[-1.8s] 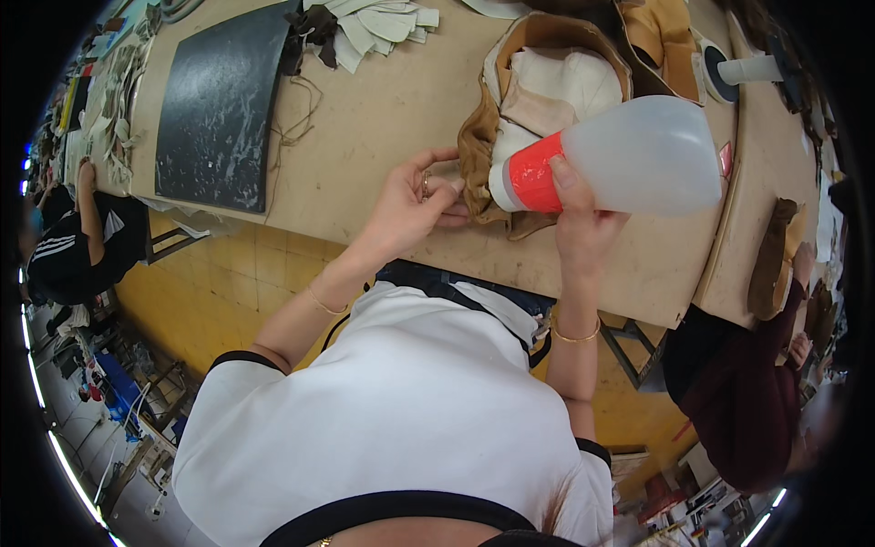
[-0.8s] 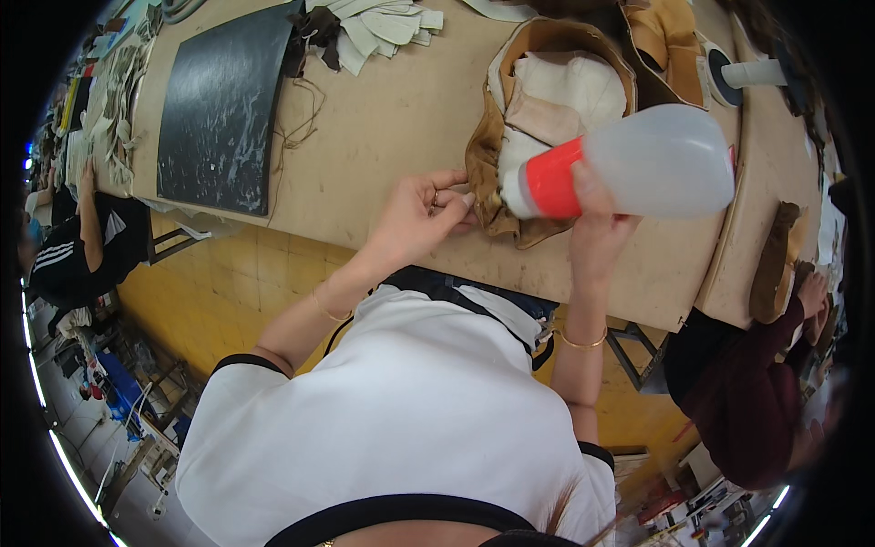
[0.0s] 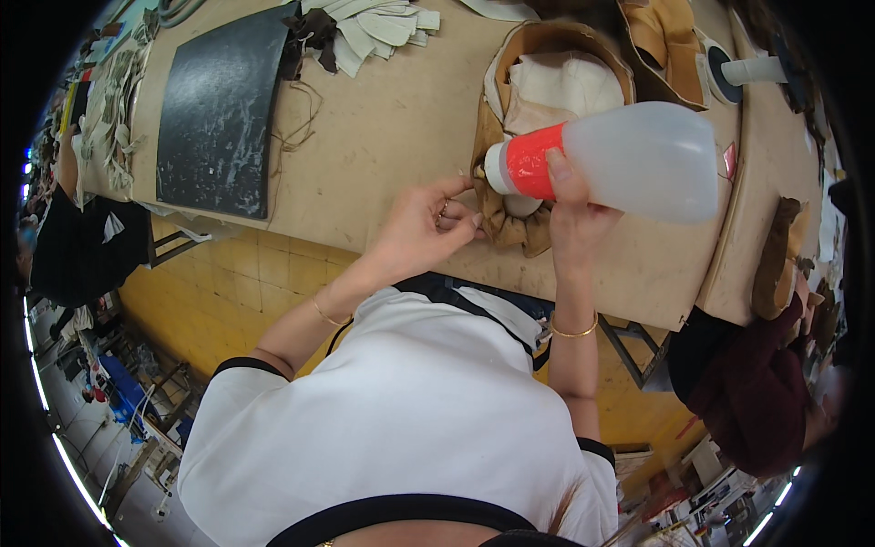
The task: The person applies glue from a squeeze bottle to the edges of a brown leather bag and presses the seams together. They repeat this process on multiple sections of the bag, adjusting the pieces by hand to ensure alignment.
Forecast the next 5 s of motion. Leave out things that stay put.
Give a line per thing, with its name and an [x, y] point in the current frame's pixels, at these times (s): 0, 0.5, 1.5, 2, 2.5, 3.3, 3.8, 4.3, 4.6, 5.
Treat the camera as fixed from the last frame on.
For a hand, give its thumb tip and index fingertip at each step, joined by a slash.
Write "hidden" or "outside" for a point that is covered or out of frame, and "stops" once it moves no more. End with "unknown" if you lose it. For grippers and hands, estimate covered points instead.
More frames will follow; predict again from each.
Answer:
glue squeeze bottle with red band: [606, 161] [636, 166] [633, 215] [707, 302] [704, 314] [700, 349] [698, 397] [691, 401] [717, 365] [734, 330]
brown leather shoe upper: [547, 112] [551, 128] [551, 128] [545, 144] [567, 148] [527, 135] [743, 177] [739, 154] stops
brown leather shoe upper: [663, 48] [663, 48] [663, 48] [663, 48] [663, 48] [663, 48] [663, 48] [663, 48] [638, 63] [606, 103]
left hand: [470, 219]/[471, 184] [475, 202]/[469, 158] [454, 143]/[453, 114] [553, 79]/[577, 71] [512, 165]/[553, 143] [579, 75]/[599, 67] [769, 48]/[760, 34] [659, 115]/[685, 78] [587, 124]/[602, 112] [522, 162]/[548, 121]
right hand: [539, 156]/[574, 139] [588, 154]/[614, 144] [581, 220]/[607, 197] [709, 299]/[704, 278] [708, 315]/[703, 291] [705, 354]/[703, 331] [702, 403]/[703, 380] [697, 405]/[696, 383] [723, 371]/[719, 343] [739, 335]/[731, 309]

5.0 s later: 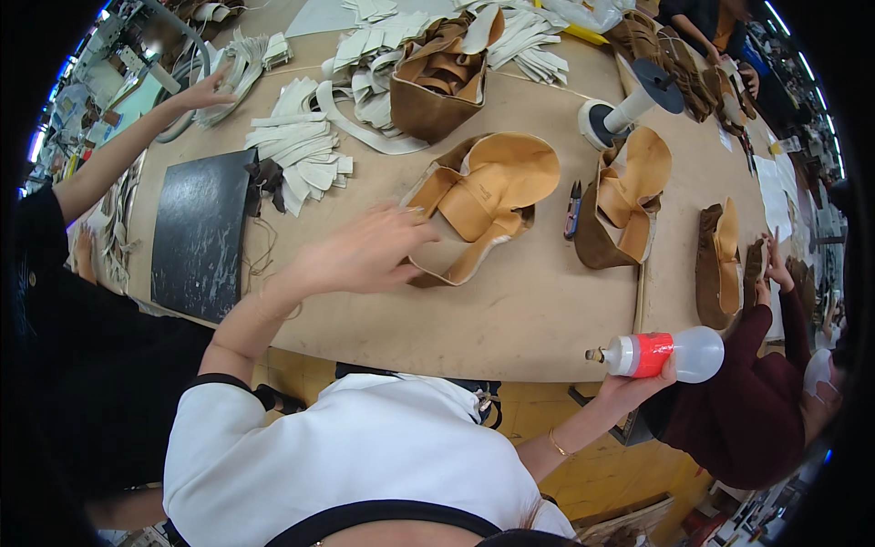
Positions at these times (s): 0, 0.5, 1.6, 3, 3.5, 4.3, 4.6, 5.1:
glue squeeze bottle with red band: [667, 354] [663, 356] [580, 272] [575, 267] [563, 293] [624, 284] [616, 269] [612, 281]
brown leather shoe upper: [479, 205] [467, 211] [480, 235] [469, 230] [466, 234] [464, 245] stops
left hand: [414, 270]/[431, 234] [519, 190]/[497, 186] [463, 202]/[476, 206] [469, 203]/[456, 219] [488, 320]/[533, 253] [473, 248]/[478, 255] [474, 254]/[481, 257] [469, 282]/[491, 250]
right hand: [673, 357]/[659, 337] [670, 361]/[655, 339] [552, 303]/[560, 268] [560, 279]/[562, 259] [545, 309]/[548, 284] [615, 292]/[601, 260] [578, 257]/[605, 237] [560, 266]/[592, 259]

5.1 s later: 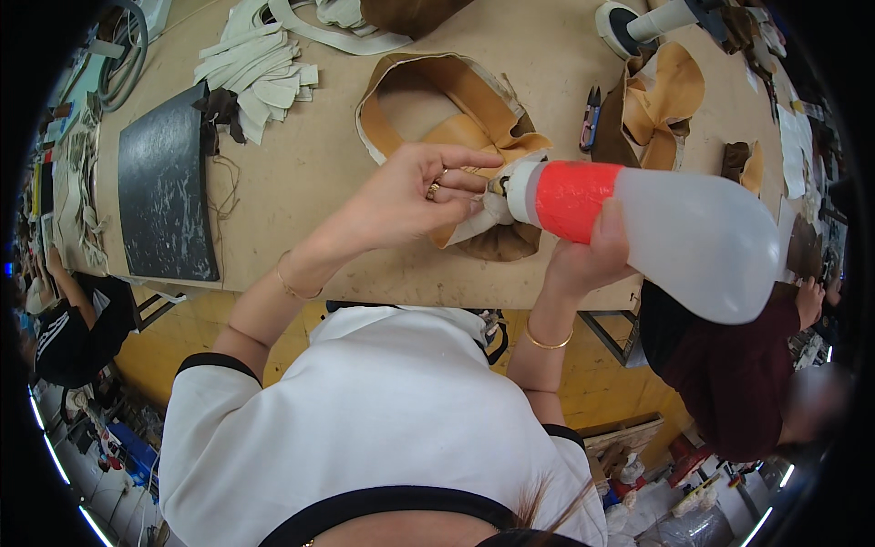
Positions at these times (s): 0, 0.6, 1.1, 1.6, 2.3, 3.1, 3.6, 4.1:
glue squeeze bottle with red band: [645, 219] [646, 243] [655, 239] [639, 202] [596, 161] [654, 211] [646, 185] [631, 185]
brown leather shoe upper: [458, 153] [459, 155] [460, 155] [460, 155] [457, 146] [475, 154] [476, 156] [467, 154]
left hand: [470, 205]/[495, 164] [473, 195]/[497, 146] [467, 180]/[484, 125] [444, 122]/[480, 81] [472, 256]/[497, 192] [470, 132]/[474, 81] [487, 101]/[481, 97] [481, 113]/[484, 116]
right hand: [584, 193]/[622, 187] [567, 216]/[619, 192] [614, 213]/[624, 201] [626, 190]/[633, 176] [544, 135]/[569, 138] [636, 186]/[642, 182] [618, 148]/[644, 146] [586, 144]/[613, 144]

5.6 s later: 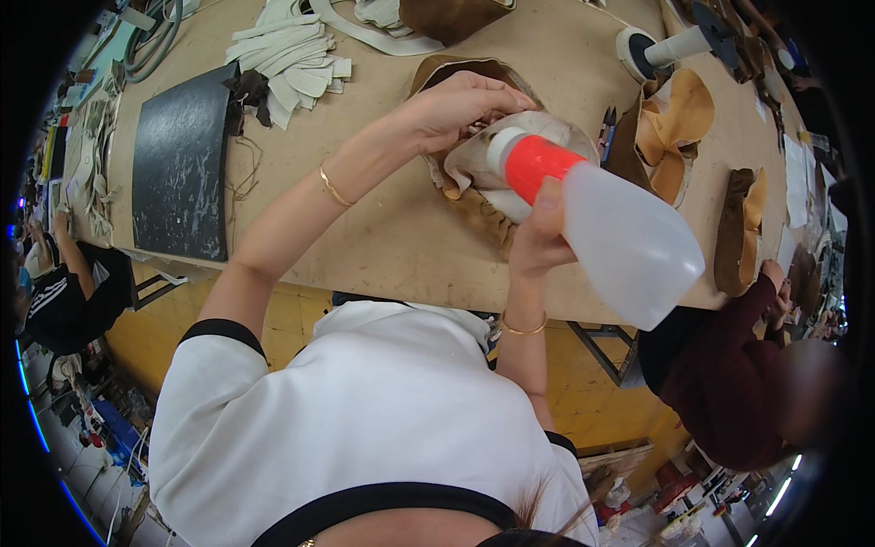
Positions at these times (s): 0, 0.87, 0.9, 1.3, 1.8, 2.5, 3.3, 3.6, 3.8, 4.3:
glue squeeze bottle with red band: [599, 216] [585, 205] [582, 203] [562, 198] [589, 216] [585, 200] [595, 217] [619, 220] [606, 219] [618, 242]
left hand: [522, 104]/[534, 113] [477, 141]/[489, 150] [478, 139]/[489, 149] [482, 130]/[488, 141] [482, 124]/[485, 135] [481, 122]/[482, 133] [489, 125]/[480, 110] [498, 125]/[491, 97] [506, 132]/[505, 130] [495, 119]/[505, 114]
right hand: [530, 173]/[574, 166] [527, 175]/[570, 166] [524, 173]/[566, 164] [505, 181]/[553, 163] [561, 195]/[594, 188] [539, 184]/[583, 176] [546, 188]/[578, 183] [572, 190]/[608, 184] [553, 185]/[592, 179] [568, 210]/[610, 203]

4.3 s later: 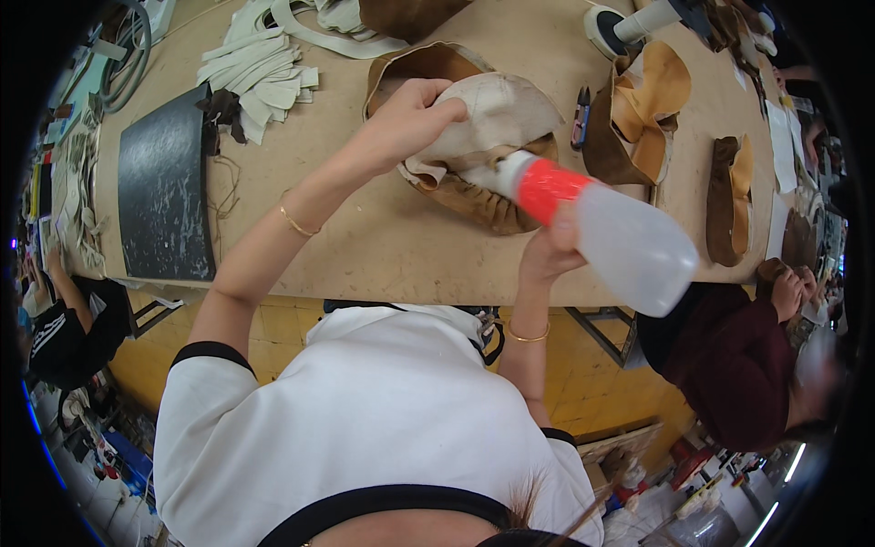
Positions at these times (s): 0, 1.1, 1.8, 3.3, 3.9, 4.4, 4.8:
glue squeeze bottle with red band: [602, 223] [675, 273] [682, 322] [688, 285] [676, 278] [586, 224] [603, 223]
brown leather shoe upper: [465, 137] [448, 148] [425, 175] [689, 132] stops
bundle of brown leather uppers: [413, 15] [413, 15] [413, 15] outside outside outside outside
left hand: [464, 111]/[475, 105] [498, 255]/[474, 231] [517, 163]/[442, 124] [474, 55]/[489, 10] [499, 50]/[487, 14] [531, 73]/[521, 47] [423, 26]/outside
right hand: [546, 195]/[590, 183] [657, 258]/[639, 231] [664, 298]/[650, 276] [693, 279]/[677, 255] [674, 272]/[652, 253] [547, 162]/[563, 154] [562, 127]/[582, 134]

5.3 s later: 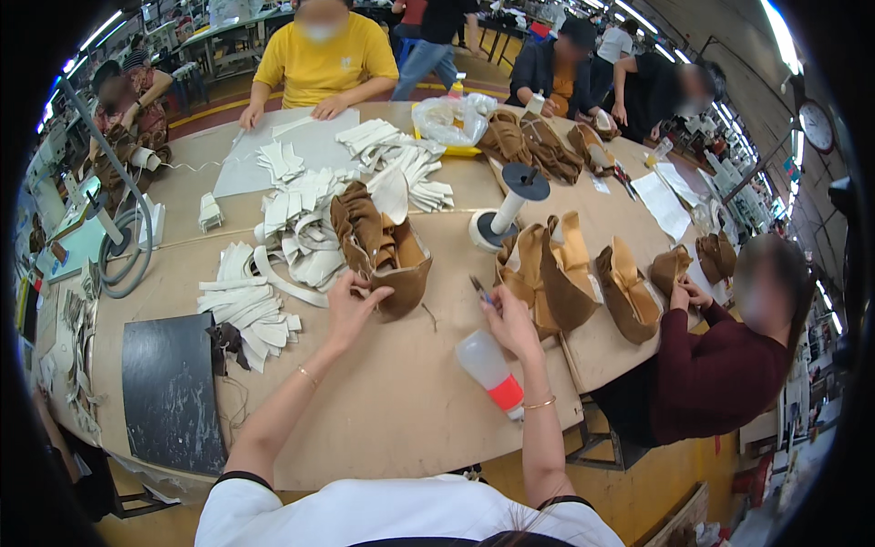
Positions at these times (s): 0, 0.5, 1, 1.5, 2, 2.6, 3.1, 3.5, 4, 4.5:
bundle of brown leather uppers: [381, 249] [413, 270] [413, 272] [410, 281] stops
blue-handled thread snips: [484, 294] [439, 334] [459, 318] [477, 327] [468, 340] hidden hidden hidden hidden hidden
white tie string: [366, 273] [433, 313] [438, 304] [421, 320] [370, 391] [215, 507] [176, 498] hidden hidden hidden
loose brown string: [235, 403] [235, 403] [235, 403] [235, 403] [235, 403] [235, 403] [235, 403] [235, 403] [235, 403] [252, 451]
left hand: [388, 287]/[364, 288] [433, 321]/[426, 324] [442, 313]/[448, 316] [422, 328]/[426, 336] [374, 386]/[380, 372] [198, 498]/[211, 484] [152, 500]/[158, 493] [130, 468]/[144, 464] [175, 429]/[168, 415] [270, 492]/[263, 457]
right hand: [484, 305]/[492, 303] [439, 336]/[443, 337] [462, 319]/[469, 338] [471, 319]/[476, 333] [453, 336]/[460, 333] [488, 261]/[491, 252] [338, 453]/[324, 433] [294, 483]/[287, 457] stops

